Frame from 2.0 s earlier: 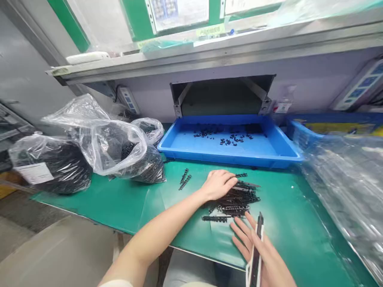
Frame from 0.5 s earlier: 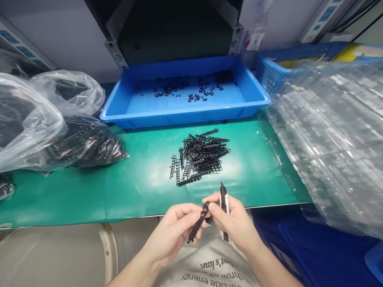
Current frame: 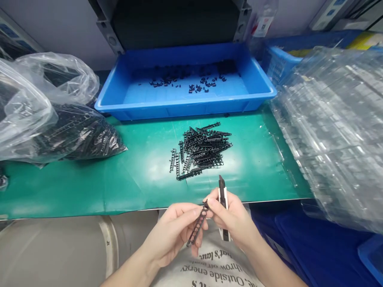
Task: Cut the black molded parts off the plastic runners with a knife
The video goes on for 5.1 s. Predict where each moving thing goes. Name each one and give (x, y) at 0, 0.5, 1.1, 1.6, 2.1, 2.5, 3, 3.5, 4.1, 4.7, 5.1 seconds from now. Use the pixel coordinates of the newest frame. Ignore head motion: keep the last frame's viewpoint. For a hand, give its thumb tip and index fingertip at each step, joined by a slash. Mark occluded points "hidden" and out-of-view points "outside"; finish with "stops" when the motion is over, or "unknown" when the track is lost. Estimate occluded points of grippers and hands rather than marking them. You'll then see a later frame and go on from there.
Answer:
white and black utility knife: (224, 206) (218, 208) (211, 212) (209, 209) (223, 208) (226, 197) (219, 198) (211, 207) (212, 203) (217, 198) (218, 197)
bunch of black plastic runner strips: (198, 224) (201, 204) (202, 204) (200, 202) (186, 187) (191, 185) (187, 198) (188, 202) (177, 187) (172, 186) (187, 204)
left hand: (204, 206)/(210, 224) (201, 208)/(204, 205) (206, 209)/(202, 207) (202, 203)/(202, 210) (190, 186)/(191, 186) (189, 185)/(190, 185) (201, 198)/(200, 194) (204, 200)/(202, 198) (184, 183)/(182, 177) (174, 184)/(175, 183) (203, 205)/(204, 206)
right hand: (207, 196)/(209, 206) (220, 210)/(206, 197) (217, 215)/(203, 201) (216, 211)/(203, 197) (218, 207)/(208, 194) (214, 194)/(209, 185) (217, 199)/(206, 183) (216, 209)/(204, 192) (216, 207)/(205, 190) (205, 195)/(199, 187) (203, 192)/(200, 199)

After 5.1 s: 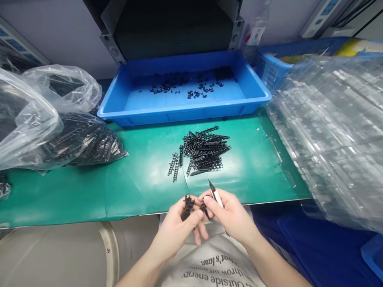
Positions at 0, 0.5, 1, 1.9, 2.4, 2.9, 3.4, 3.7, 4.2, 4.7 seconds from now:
white and black utility knife: (218, 199) (212, 208) (210, 209) (217, 208) (206, 203) (208, 208) (207, 210) (209, 216) (229, 233) (242, 233)
bunch of black plastic runner strips: (188, 207) (186, 202) (186, 202) (166, 162) (182, 199) (183, 201) (183, 203) (182, 211) (181, 212) (169, 170)
left hand: (203, 208)/(204, 209) (200, 200)/(199, 199) (200, 201)/(197, 199) (170, 161)/(168, 165) (196, 202)/(195, 193) (198, 200)/(195, 195) (199, 202)/(196, 198) (200, 207)/(197, 204) (200, 216)/(193, 202) (175, 171)/(170, 175)
right hand: (203, 195)/(201, 202) (214, 211)/(202, 196) (213, 211)/(202, 198) (212, 209)/(204, 194) (209, 203)/(197, 191) (213, 209)/(201, 195) (214, 211)/(201, 196) (215, 217)/(201, 201) (232, 235)/(216, 213) (233, 231)/(223, 216)

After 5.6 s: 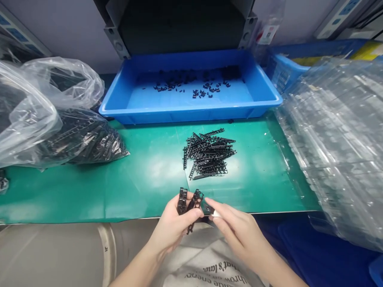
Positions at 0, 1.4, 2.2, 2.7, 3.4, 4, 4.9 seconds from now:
white and black utility knife: (215, 213) (213, 226) (224, 210) (215, 197) (210, 209) (209, 205) (223, 198)
bunch of black plastic runner strips: (187, 204) (191, 214) (180, 174) (190, 208) (184, 199) (186, 199) (189, 223)
left hand: (202, 207)/(196, 203) (203, 216)/(197, 214) (183, 176)/(180, 182) (205, 216)/(196, 209) (202, 202)/(198, 198) (200, 201)/(199, 200) (196, 222)/(190, 228)
right hand: (218, 215)/(204, 200) (218, 227)/(203, 209) (213, 206)/(205, 200) (200, 188)/(204, 197) (213, 210)/(201, 195) (215, 208)/(203, 193) (209, 195)/(206, 200)

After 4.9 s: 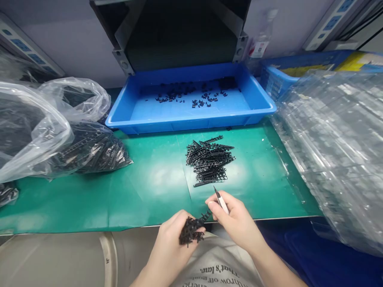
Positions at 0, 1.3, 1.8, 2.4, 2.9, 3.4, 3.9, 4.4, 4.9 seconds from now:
white and black utility knife: (223, 205) (211, 217) (222, 206) (221, 204) (214, 209) (212, 215) (211, 215) (236, 184) (235, 178)
bunch of black plastic runner strips: (191, 230) (189, 208) (187, 194) (187, 214) (185, 204) (188, 205) (187, 204) (185, 202) (144, 187)
left hand: (197, 230)/(192, 236) (205, 210)/(199, 210) (195, 194)/(193, 191) (196, 219)/(191, 221) (202, 209)/(199, 206) (206, 211)/(202, 208) (205, 209)/(200, 206) (202, 204)/(198, 206) (155, 187)/(150, 186)
right hand: (210, 202)/(207, 207) (216, 218)/(204, 203) (226, 210)/(215, 195) (208, 199)/(205, 205) (213, 212)/(203, 196) (216, 217)/(204, 203) (216, 217)/(204, 202) (225, 184)/(224, 174) (224, 181)/(224, 175)

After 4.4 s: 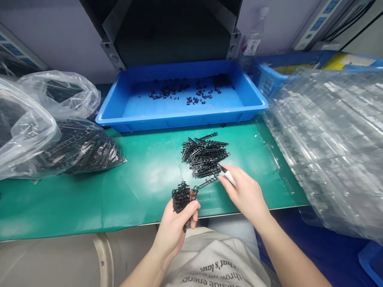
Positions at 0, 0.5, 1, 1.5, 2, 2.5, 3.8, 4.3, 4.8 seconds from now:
white and black utility knife: (230, 178) (230, 173) (239, 179) (231, 195) (214, 207) (211, 209) (212, 206) (212, 209) (210, 209)
bunch of black plastic runner strips: (182, 198) (139, 184) outside hidden hidden hidden hidden hidden hidden
bunch of black plastic runner strips: (206, 183) (211, 178) (214, 178) (206, 204) (203, 200) (202, 201) (194, 199) (196, 202) (195, 203)
left hand: (198, 198)/(195, 201) (151, 183)/(146, 183) outside (213, 207)/(215, 205) (208, 202)/(205, 196) (207, 203)/(202, 202) (205, 203)/(203, 199) (206, 204)/(203, 202) (206, 202)/(202, 204)
right hand: (221, 178)/(219, 169) (219, 176)/(219, 171) (226, 177)/(224, 175) (218, 195)/(211, 198) (216, 209)/(204, 195) (214, 210)/(203, 197) (216, 208)/(204, 197) (215, 211)/(204, 197) (214, 211)/(204, 197)

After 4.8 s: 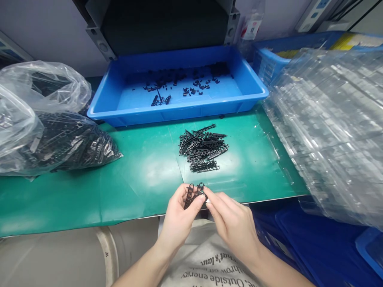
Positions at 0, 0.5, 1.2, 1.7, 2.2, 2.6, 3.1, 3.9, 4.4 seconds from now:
white and black utility knife: (208, 201) (232, 198) (236, 189) (239, 188) (228, 190) (214, 203) (214, 202) (233, 199) (234, 188)
bunch of black plastic runner strips: (192, 195) (197, 187) (203, 179) (194, 177) (193, 194) (192, 197) (193, 195) (196, 167) (197, 199)
left hand: (203, 194)/(199, 196) (206, 188)/(202, 186) (203, 182)/(204, 178) (201, 177)/(199, 180) (207, 196)/(203, 193) (206, 198)/(200, 196) (207, 197)/(201, 196) (198, 168)/(199, 165) (208, 200)/(200, 202)
right hand: (212, 203)/(202, 189) (221, 193)/(215, 187) (223, 189)/(227, 197) (224, 180)/(221, 176) (218, 187)/(211, 185) (218, 204)/(205, 191) (218, 203)/(205, 190) (224, 198)/(217, 182) (221, 180)/(217, 187)

